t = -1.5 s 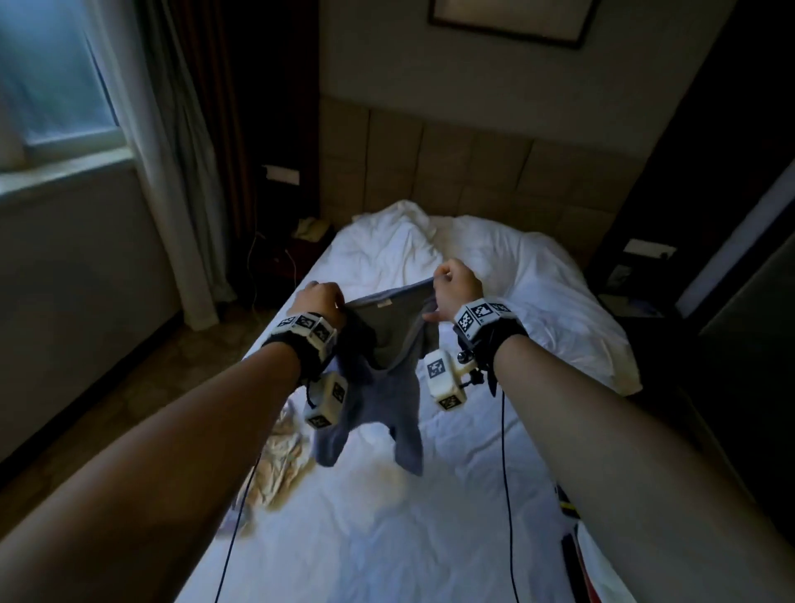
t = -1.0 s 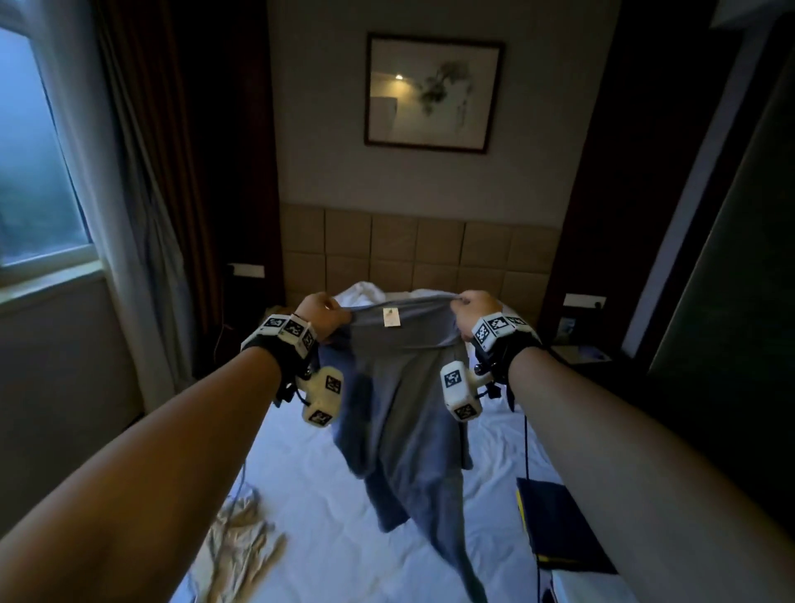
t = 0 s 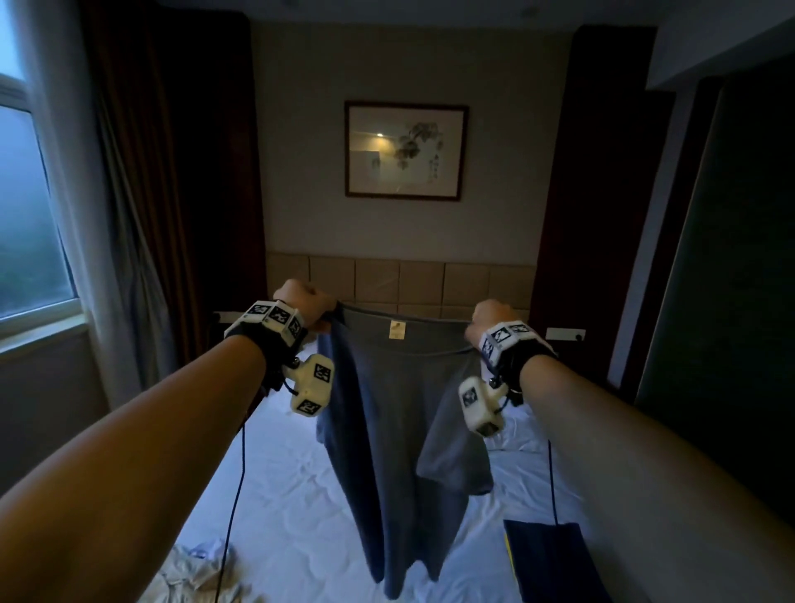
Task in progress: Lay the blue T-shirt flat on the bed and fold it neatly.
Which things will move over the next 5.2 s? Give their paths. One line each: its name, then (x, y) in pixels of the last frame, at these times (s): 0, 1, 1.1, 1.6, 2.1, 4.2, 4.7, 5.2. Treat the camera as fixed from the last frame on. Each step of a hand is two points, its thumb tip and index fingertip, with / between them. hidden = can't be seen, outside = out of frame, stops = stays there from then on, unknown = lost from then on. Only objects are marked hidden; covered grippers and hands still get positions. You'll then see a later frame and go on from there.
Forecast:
blue T-shirt: (400, 435) (387, 447) (384, 451) (376, 565) (369, 593) outside outside outside
left hand: (332, 307)/(327, 312) (323, 338)/(305, 345) (321, 351)/(300, 363) (321, 431)/(309, 445) (338, 473)/(334, 479) outside unknown
right hand: (470, 330)/(477, 335) (455, 336)/(458, 348) (455, 351)/(452, 358) (442, 443)/(448, 453) (416, 476)/(420, 482) outside outside outside

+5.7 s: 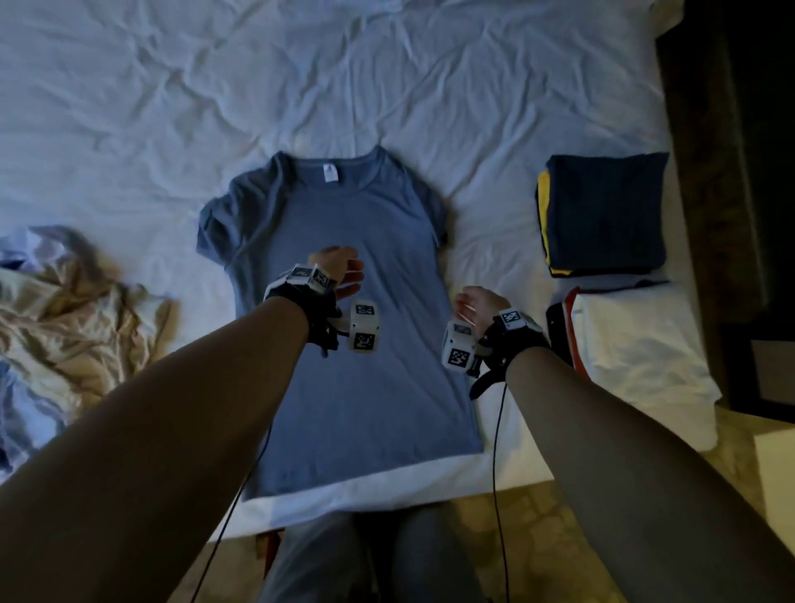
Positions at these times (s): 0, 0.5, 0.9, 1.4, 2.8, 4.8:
blue T-shirt: (350, 323) (362, 308) (369, 300) (369, 304) (379, 302) (342, 317)
left hand: (355, 252)/(360, 258) (380, 215)/(388, 216) (374, 218)/(384, 223) (372, 220)/(382, 224) (450, 183)/(448, 202) (192, 213)/(195, 227)
right hand: (464, 293)/(462, 295) (429, 226)/(434, 227) (460, 186)/(458, 208) (484, 186)/(469, 215) (476, 188)/(469, 208) (264, 230)/(255, 227)

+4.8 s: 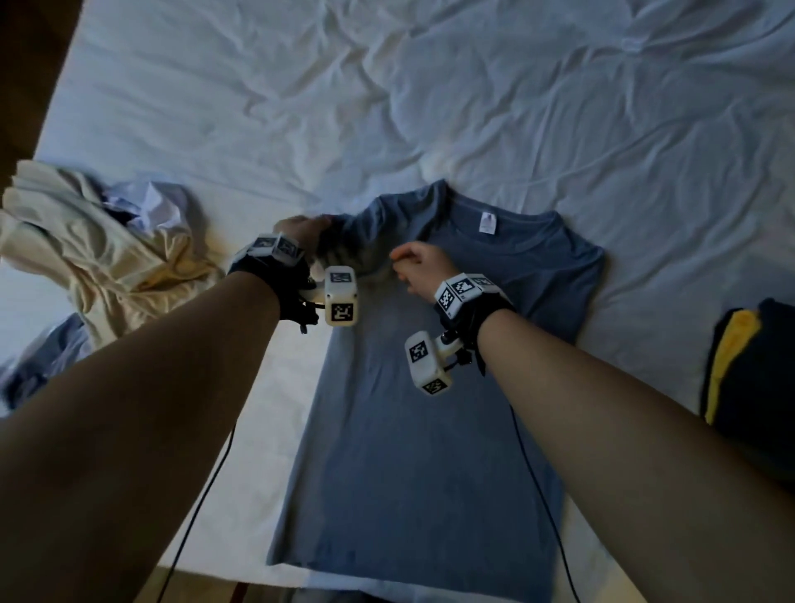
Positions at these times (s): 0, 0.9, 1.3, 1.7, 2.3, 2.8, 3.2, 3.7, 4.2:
blue T-shirt: (441, 392) (422, 387) (424, 391) (425, 391) (421, 395) (435, 390) (435, 387) (445, 393) (453, 389)
left hand: (326, 222)/(320, 232) (302, 234)/(296, 230) (276, 243)/(274, 245) (299, 240)/(297, 249) (344, 219)/(348, 244) (384, 286)/(358, 281) (352, 288)/(353, 291) (411, 270)/(412, 273) (580, 267)/(591, 257)
right hand: (395, 266)/(386, 259) (382, 246)/(375, 246) (346, 273)/(339, 251) (343, 274)/(342, 255) (346, 234)/(343, 253) (407, 300)/(416, 262) (414, 319)/(424, 285) (514, 342)/(506, 337) (543, 359)/(551, 362)

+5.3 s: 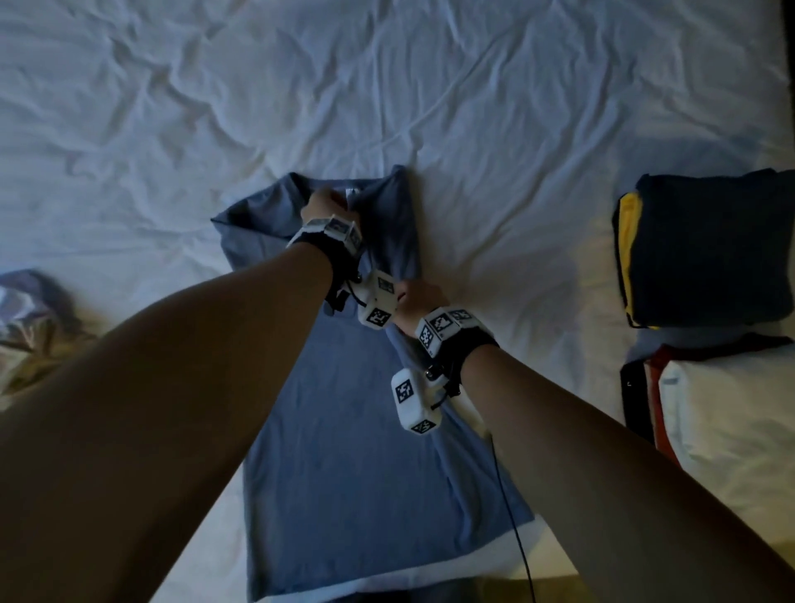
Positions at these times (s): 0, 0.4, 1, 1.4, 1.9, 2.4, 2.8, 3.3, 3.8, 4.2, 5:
blue T-shirt: (354, 379) (347, 384) (351, 382) (334, 422) (333, 405) (333, 422) (324, 424) (329, 384) (334, 388) (356, 380) (351, 384)
left hand: (352, 199)/(346, 211) (381, 286)/(378, 297) (407, 421)/(409, 431) (407, 484)/(412, 512) (404, 552)/(393, 539) (380, 532)/(370, 541) (268, 450)/(273, 461) (236, 283)/(230, 291) (261, 252)/(264, 234) (279, 223)/(292, 238) (279, 375)/(281, 386)
right hand: (389, 311)/(395, 316) (435, 384)/(440, 390) (484, 506)/(480, 481) (416, 564)/(416, 538) (439, 555)/(453, 554) (444, 551)/(454, 553) (365, 449)/(366, 454) (291, 302)/(285, 302) (270, 287)/(278, 248) (333, 244)/(349, 257) (358, 333)/(347, 335)

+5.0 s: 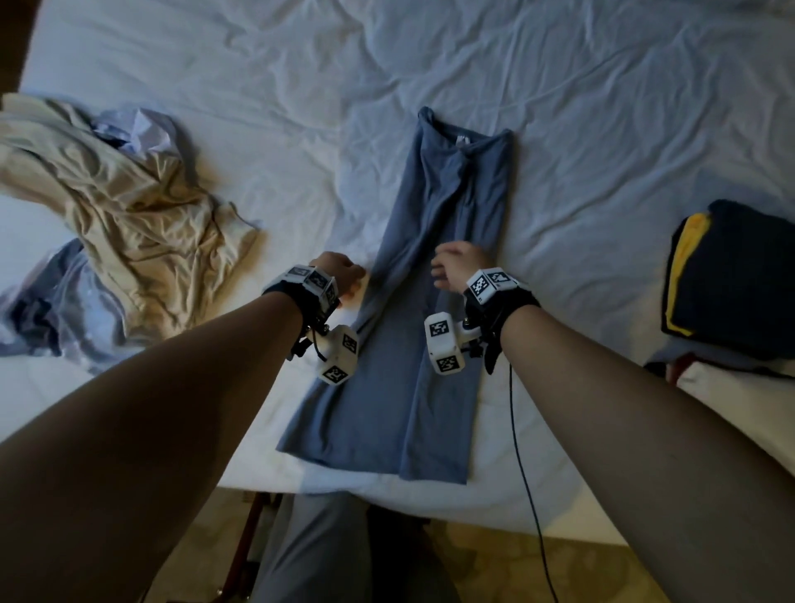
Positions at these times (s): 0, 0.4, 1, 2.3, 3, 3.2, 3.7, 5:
blue T-shirt: (420, 298) (424, 303) (430, 321) (437, 311) (433, 301) stops
left hand: (362, 271)/(361, 281) (324, 381)/(319, 379) (344, 438)/(348, 439) (379, 329)/(376, 336) (423, 144)/(433, 115) (430, 143)/(426, 132) (461, 144)/(458, 130) (395, 292)/(394, 281)
right hand: (439, 256)/(433, 252) (403, 348)/(396, 349) (367, 421)/(363, 411) (455, 367)/(452, 366) (502, 170)/(508, 143) (490, 163)/(492, 133) (482, 149)/(482, 134) (480, 320)/(475, 309)

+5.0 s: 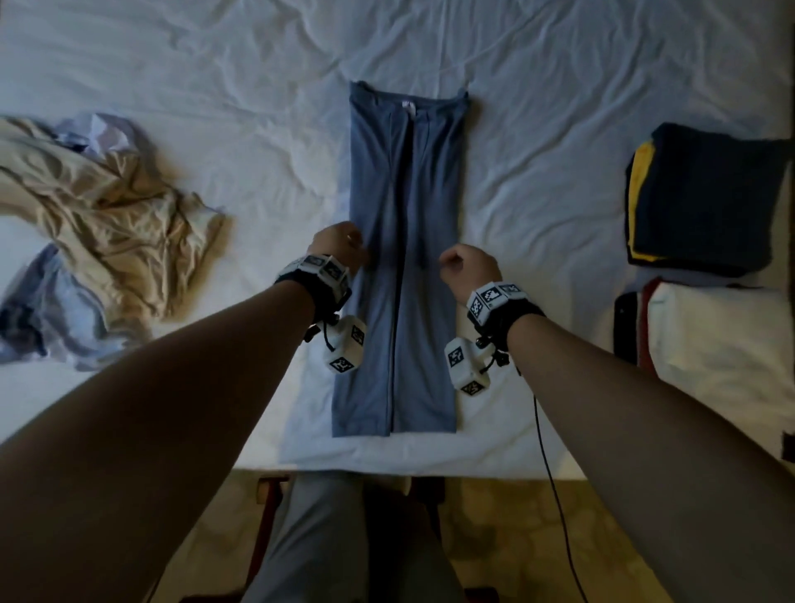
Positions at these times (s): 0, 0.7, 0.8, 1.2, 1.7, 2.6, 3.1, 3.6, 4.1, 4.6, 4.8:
blue T-shirt: (402, 261) (403, 269) (403, 272) (402, 287) (408, 273) (406, 209) (405, 206) (402, 244) (400, 314) (401, 264) (400, 237)
left hand: (360, 253)/(359, 245) (353, 411)/(342, 420) (352, 414)/(344, 423) (355, 420)/(321, 381) (372, 381)/(370, 366) (368, 202)/(369, 194) (366, 288)/(352, 298) (348, 343)/(342, 340) (335, 388)/(342, 367) (332, 261)/(332, 250) (344, 203)/(331, 207)
right hand: (445, 270)/(440, 261) (442, 409)/(443, 414) (444, 416)/(442, 413) (445, 418)/(465, 379) (440, 393)/(441, 391) (445, 216)/(433, 208) (441, 296)/(444, 302) (451, 348)/(449, 344) (463, 395)/(458, 371) (472, 274)/(469, 265) (465, 211)/(465, 208)

